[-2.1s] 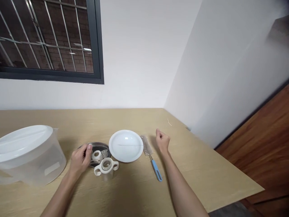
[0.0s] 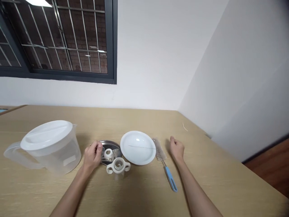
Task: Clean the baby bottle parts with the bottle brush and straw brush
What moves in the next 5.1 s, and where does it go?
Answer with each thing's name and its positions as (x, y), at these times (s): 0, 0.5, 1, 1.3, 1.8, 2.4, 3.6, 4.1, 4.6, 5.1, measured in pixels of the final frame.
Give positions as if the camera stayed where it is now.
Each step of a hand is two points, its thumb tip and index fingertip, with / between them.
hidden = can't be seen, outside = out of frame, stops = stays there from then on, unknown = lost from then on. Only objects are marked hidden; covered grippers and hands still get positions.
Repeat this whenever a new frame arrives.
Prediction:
clear baby bottle with white handles: (119, 168) (119, 168) (119, 168) (119, 168) (119, 168) (119, 168) (119, 170) (107, 154) (101, 143) (106, 147)
bottle brush with blue handle: (165, 165) (165, 165) (165, 165) (165, 165) (165, 165) (165, 165) hidden (171, 144) (139, 138) (142, 148)
left hand: (100, 145)/(100, 150) (103, 146)/(100, 153) (101, 146)/(100, 153) (101, 145)/(99, 154) (104, 148)/(102, 156) (105, 151)/(104, 155) (116, 187)/(118, 164) (112, 162)/(109, 149) (101, 146)/(100, 137) (104, 148)/(106, 139)
right hand: (172, 137)/(174, 146) (174, 139)/(170, 140) (173, 140)/(172, 145) (174, 140)/(176, 147) (173, 138)/(175, 145) (171, 145)/(177, 154) unknown

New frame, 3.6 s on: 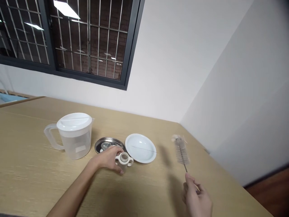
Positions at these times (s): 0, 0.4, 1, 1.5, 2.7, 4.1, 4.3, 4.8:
clear baby bottle with white handles: (124, 162) (116, 146) (110, 137) (115, 141) (116, 143) (119, 144) (120, 143) (119, 141)
bottle brush with blue handle: hidden (171, 146) (144, 138) (145, 147) (141, 148) (147, 145) stops
left hand: (122, 173)/(124, 156) (121, 152)/(118, 142) (111, 140)/(111, 132) (114, 141)/(116, 134) (115, 142)/(119, 136) (122, 149)/(120, 140) (122, 147)/(121, 145) (120, 144)/(120, 145)

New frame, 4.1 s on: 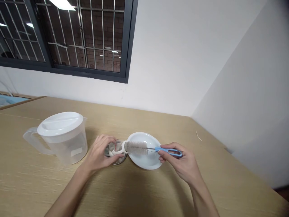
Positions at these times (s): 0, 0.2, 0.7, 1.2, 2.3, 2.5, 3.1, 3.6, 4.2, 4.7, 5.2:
clear baby bottle with white handles: (116, 148) (118, 146) (117, 144) (114, 146) (115, 148) (114, 148) (114, 148) (112, 146) (111, 145) (112, 144) (113, 147)
bottle brush with blue handle: (151, 149) (153, 147) (151, 146) (150, 149) (149, 150) (148, 149) (146, 150) (153, 150) (162, 140) (170, 136) (174, 137)
left hand: (119, 155)/(117, 144) (119, 152)/(118, 149) (117, 149)/(117, 149) (117, 150)/(116, 144) (115, 150)/(117, 143) (113, 150)/(116, 144) (113, 151)/(117, 144) (111, 149)/(114, 142) (111, 148)/(110, 141) (116, 149)/(109, 137) (118, 154)/(110, 136)
right hand: (160, 151)/(161, 149) (162, 150)/(163, 148) (160, 148)/(162, 147) (160, 149)/(161, 149) (157, 150)/(158, 150) (157, 153)/(158, 151) (155, 153)/(156, 151) (162, 153)/(163, 151) (173, 143)/(173, 142) (181, 138)/(182, 140) (183, 140)/(185, 143)

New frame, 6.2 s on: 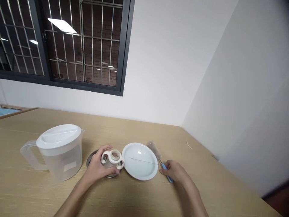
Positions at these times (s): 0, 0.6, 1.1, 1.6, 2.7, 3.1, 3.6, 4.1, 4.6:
clear baby bottle with white handles: (112, 160) (112, 153) (132, 149) (136, 151) (121, 141) (112, 181) (116, 187) stops
bottle straw with clear disc and white weight: hidden hidden hidden hidden hidden hidden (103, 173) (103, 173) (105, 167)
left hand: (117, 169)/(111, 149) (115, 158)/(114, 145) (130, 146)/(138, 146) (138, 150)/(142, 153) (130, 146)/(120, 126) (122, 192)/(109, 159) (123, 198)/(113, 168) (92, 143)/(96, 145) (112, 167)/(115, 161)

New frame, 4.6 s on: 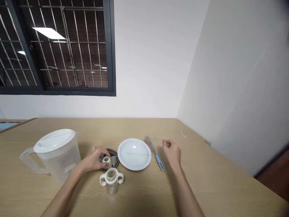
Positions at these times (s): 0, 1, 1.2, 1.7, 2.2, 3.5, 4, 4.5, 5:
bottle straw with clear disc and white weight: (99, 163) (103, 155) (100, 151) (100, 150) (103, 152) (113, 172) (111, 175) stops
left hand: (108, 163)/(110, 158) (104, 157)/(105, 150) (100, 150)/(99, 145) (96, 149)/(96, 142) (97, 152)/(97, 144) (109, 177)/(115, 160) (108, 180)/(115, 164) (109, 183)/(115, 171) (110, 181)/(115, 171)
right hand: (164, 141)/(163, 145) (161, 141)/(161, 145) (161, 141)/(161, 144) (160, 141)/(160, 145) (160, 142)/(159, 145) (158, 142)/(158, 146) (158, 143)/(157, 146) stops

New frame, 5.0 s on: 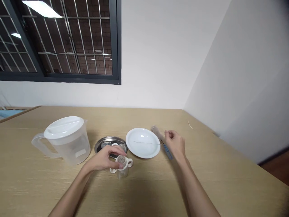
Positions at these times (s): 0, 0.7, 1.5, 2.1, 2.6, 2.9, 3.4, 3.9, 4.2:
white bottle collar ring: (115, 145) (115, 145) (115, 142) (108, 139) (101, 135) (103, 135) (103, 137) (110, 141) (109, 141)
clear silicone bottle nipple: (122, 147) (122, 147) (122, 147) (122, 147) (121, 146) (120, 146) (118, 145) (110, 135) (110, 137)
left hand: (122, 167)/(127, 159) (122, 170)/(127, 158) (120, 170)/(125, 150) (113, 144)/(111, 134) (107, 137)/(99, 132) (108, 139)/(102, 133) (108, 138)/(103, 131) (116, 145)/(107, 132) (115, 144)/(106, 132)
right hand: (166, 132)/(165, 135) (120, 138)/(120, 139) (115, 145)/(117, 141) (109, 142)/(110, 130) (113, 149)/(113, 144) (113, 157)/(113, 150) (115, 149)/(114, 143) (110, 135)/(110, 130) (111, 138)/(109, 134)

